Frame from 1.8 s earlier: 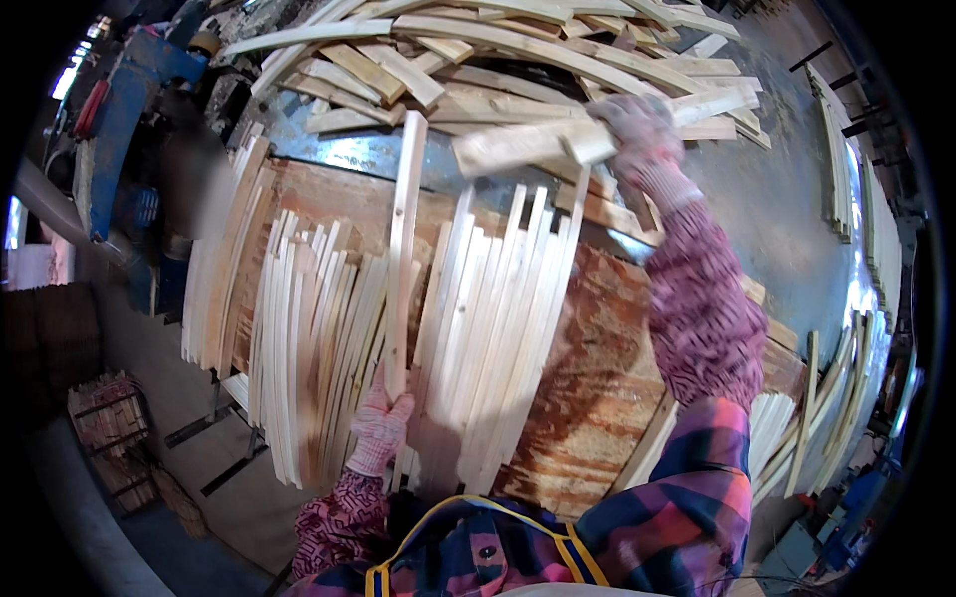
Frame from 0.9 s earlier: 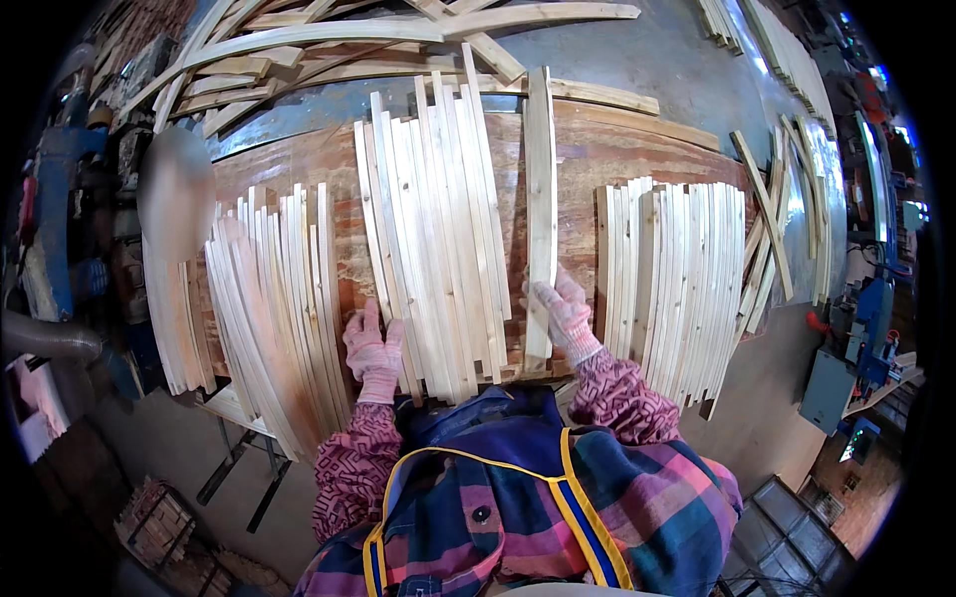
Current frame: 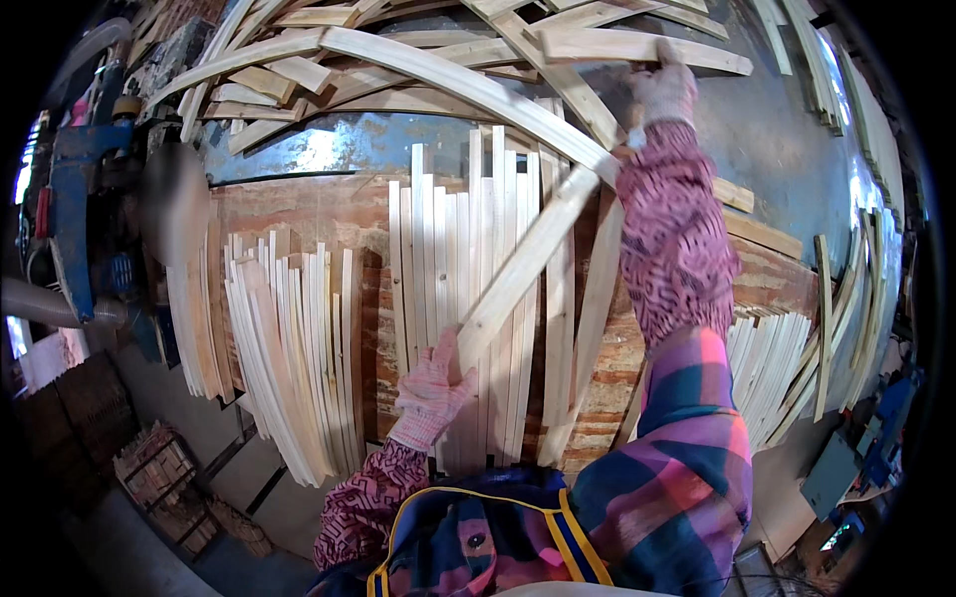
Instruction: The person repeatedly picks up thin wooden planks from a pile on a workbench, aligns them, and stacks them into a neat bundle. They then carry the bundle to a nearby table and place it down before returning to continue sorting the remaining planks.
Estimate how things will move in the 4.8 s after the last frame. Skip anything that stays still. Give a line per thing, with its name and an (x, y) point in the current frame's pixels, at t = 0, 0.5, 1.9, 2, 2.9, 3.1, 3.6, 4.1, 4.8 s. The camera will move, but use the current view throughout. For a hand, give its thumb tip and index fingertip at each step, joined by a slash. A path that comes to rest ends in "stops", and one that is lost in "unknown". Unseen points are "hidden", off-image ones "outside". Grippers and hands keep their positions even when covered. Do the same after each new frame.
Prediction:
pale wooden plank: (523, 269) (458, 311) (263, 422) (264, 400) (269, 439) (269, 439) (269, 428) hidden hidden
pale wooden plank: (593, 321) (593, 321) hidden hidden hidden hidden hidden hidden (548, 308)
pale wooden plank: (642, 49) (531, 308) hidden hidden hidden hidden hidden (576, 298) (432, 313)
left hand: (473, 375)/(448, 324) (463, 360)/(442, 327) (298, 440)/(283, 437) (296, 419)/(284, 415) (301, 454)/(304, 461) (308, 452)/(315, 456) (310, 423)/(313, 418) (258, 449)/(248, 452) (429, 410)/(425, 376)
right hand: (667, 49)/(661, 47) (522, 357)/(525, 334) (586, 351)/(608, 313) (569, 361)/(584, 327) (581, 324)/(588, 297) (581, 320)/(599, 292) (518, 350)/(526, 324) (595, 379)/(613, 348) (531, 326)/(574, 302)

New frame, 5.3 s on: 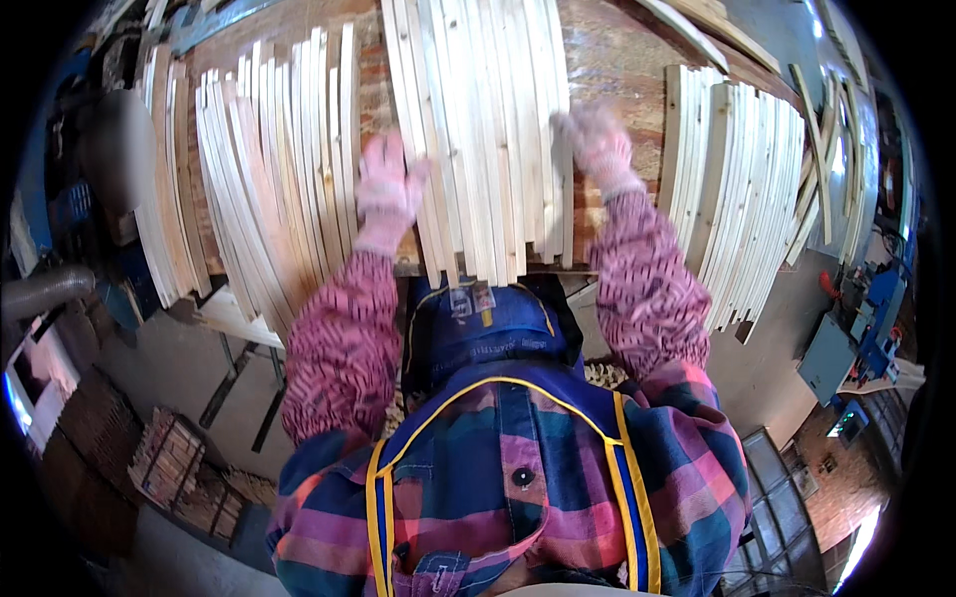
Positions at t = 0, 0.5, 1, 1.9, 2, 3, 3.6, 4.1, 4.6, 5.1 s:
bundle of thin wooden planks: (481, 127) (484, 134) (587, 0) (531, 184) (521, 188) (735, 262) (763, 224) (737, 217) (712, 236) (701, 258)
bundle of thin wooden planks: (732, 194) (732, 194) (732, 194) (732, 194) (732, 194) (732, 194) (675, 198) (656, 192) (622, 216) (608, 224)
left hand: (428, 159)/(395, 129) (441, 149)/(412, 125) outside (434, 209)/(438, 172) (432, 203)/(433, 168) (649, 268)/(628, 189) (702, 229)/(680, 179) (637, 269)/(594, 220) (580, 277)/(579, 272) (574, 289)/(595, 257)
right hand: (553, 121)/(575, 116) (524, 110)/(572, 102) outside (618, 233)/(608, 192) (616, 221)/(612, 185) (727, 299)/(749, 242) (791, 233)/(786, 221) (763, 230)/(750, 223) (732, 262)/(724, 257) unknown

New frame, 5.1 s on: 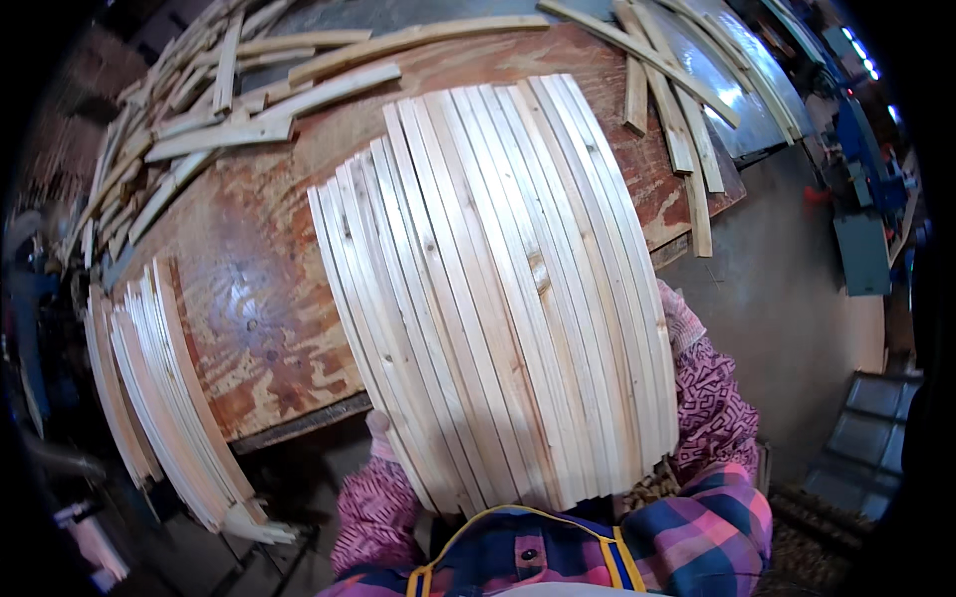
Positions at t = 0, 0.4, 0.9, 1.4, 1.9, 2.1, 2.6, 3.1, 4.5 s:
bundle of thin wooden planks: (530, 291) (535, 336) (523, 322) (689, 312) (533, 326) (500, 292) (444, 278) (318, 293) (631, 78)
bundle of thin wooden planks: (403, 328) (384, 350) (355, 318) (501, 201) (532, 231) (522, 225) (496, 218) (394, 222) (513, 100)
left hand: (385, 417)/(421, 371) (363, 463)/(400, 402) (336, 421)/(368, 378) (426, 255)/(472, 234) (468, 227)/(505, 236) (473, 225)/(497, 246) (462, 229)/(499, 235) (391, 239)/(435, 234) (495, 129)/(459, 105)

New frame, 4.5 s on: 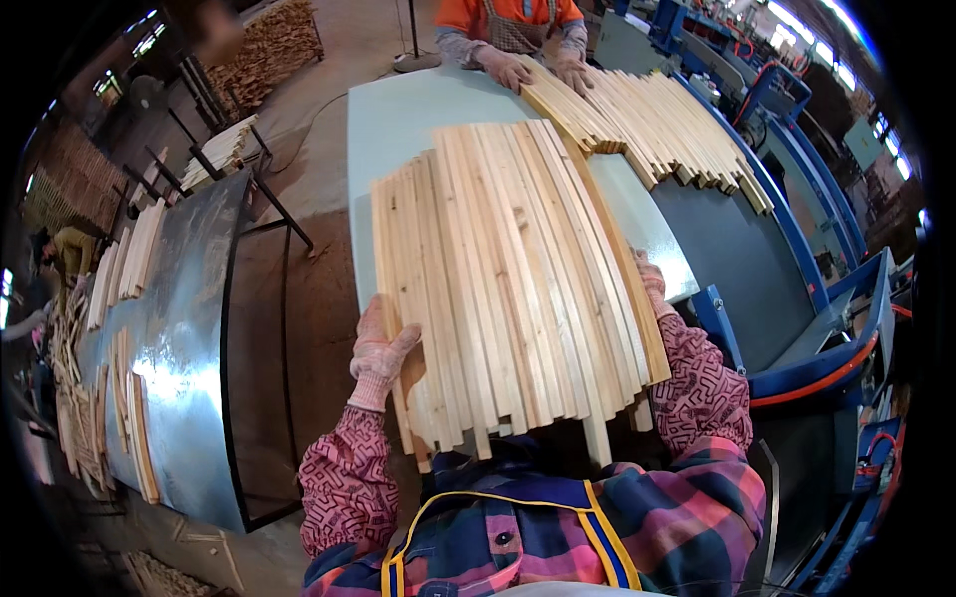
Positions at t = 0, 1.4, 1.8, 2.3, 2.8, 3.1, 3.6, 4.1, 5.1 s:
bundle of thin wooden planks: (538, 276) (304, 395) (141, 512) hidden hidden hidden hidden hidden hidden
bundle of thin wooden planks: (426, 298) (354, 356) (354, 356) hidden hidden hidden hidden hidden hidden
long tan wooden plank: hidden hidden hidden (89, 378) (89, 378) (89, 378) (88, 382) (73, 420) (67, 428)
pale wooden plank: hidden hidden hidden hidden hidden (70, 393) (70, 393) (74, 390) (66, 423)
left hand: (415, 332)/(379, 301) (282, 560)/(281, 551) (224, 551)/(228, 544) outside (154, 553)/(153, 551) (110, 489)/(109, 488) (97, 466)/(104, 465) (78, 451)/(76, 441) (68, 417)/(65, 410)

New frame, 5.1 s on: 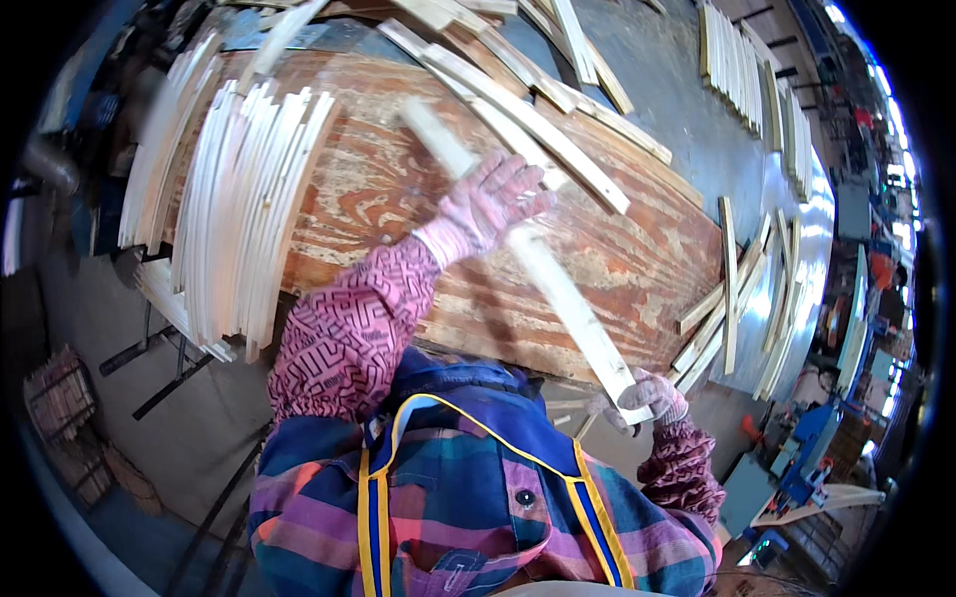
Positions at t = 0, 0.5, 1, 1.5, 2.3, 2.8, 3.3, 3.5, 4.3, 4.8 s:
pale wooden plank: (530, 254) (482, 146) (287, 213) (183, 330) (168, 306) hidden hidden hidden hidden hidden
pale wooden plank: (530, 122) (535, 112) (407, 127) (357, 184) (381, 175) (371, 177) (370, 190) (373, 213) (376, 157) (376, 157)
pale wooden plank: (478, 101) (478, 101) (454, 202) (425, 213) (411, 228) (384, 238) (380, 207) (382, 220) (381, 177) (381, 177)
pale wooden plank: hidden hidden hidden hidden (371, 49) (371, 49) (371, 49) (383, 38) (355, 142) (316, 178)
left hand: (513, 214)/(550, 197) (428, 225)/(404, 188) (293, 330)/(275, 317) (211, 350)/(211, 353) (161, 299)/(155, 300) (359, 258)/(349, 231) (384, 305)/(372, 276) (374, 308)/(351, 281) (379, 176)/(403, 140) (305, 250)/(284, 224)
right hand: (636, 385)/(597, 389) (552, 169)/(567, 147) (445, 202)/(471, 185) (421, 228)/(460, 206) (422, 255)/(455, 228) (379, 259)/(373, 253) (395, 179)/(405, 165) (371, 90)/(400, 70) (460, 217)/(447, 184) (449, 48)/(460, 29)

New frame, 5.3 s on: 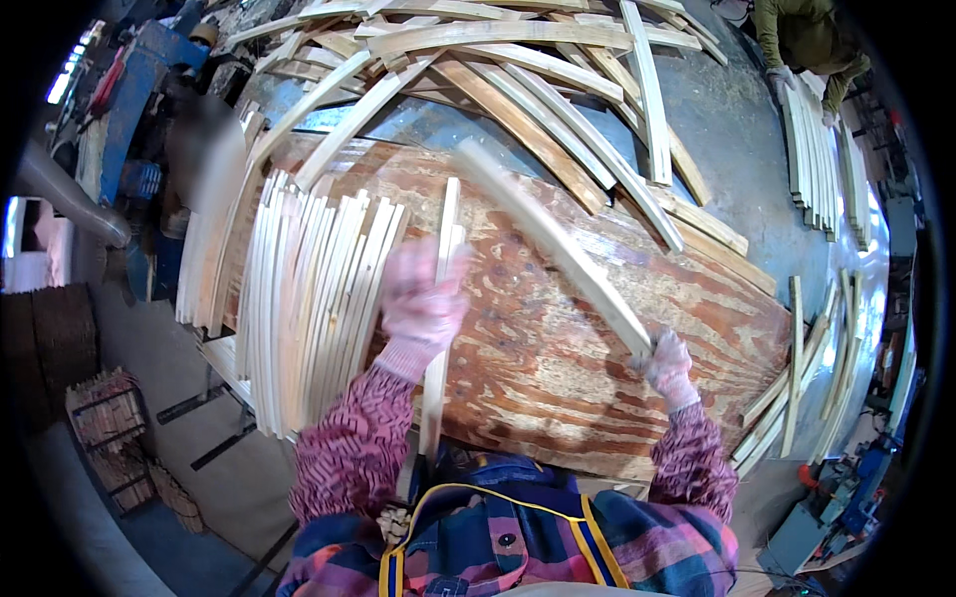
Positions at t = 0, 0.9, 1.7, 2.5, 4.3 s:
pale wooden plank: (560, 246) (392, 291) (385, 311) (385, 311) hidden
knotty pale wooden plank: (605, 149) (560, 253) (451, 295) (453, 294) hidden
pale wooden plank: hidden hidden (610, 83) (463, 287) hidden
tan wooden plank: (526, 134) (526, 134) (526, 134) (529, 143) (529, 385)
pale wooden plank: hidden hidden (546, 147) (540, 136) (633, 250)
left hand: (460, 285)/(458, 244) (429, 323)/(389, 292) (448, 401)/(426, 360) (455, 390)/(443, 357) (518, 378)/(529, 359)
right hand: (633, 360)/(645, 334) (568, 318)/(560, 308) (658, 188)/(676, 162) (553, 203)/(567, 174) (608, 275)/(616, 255)

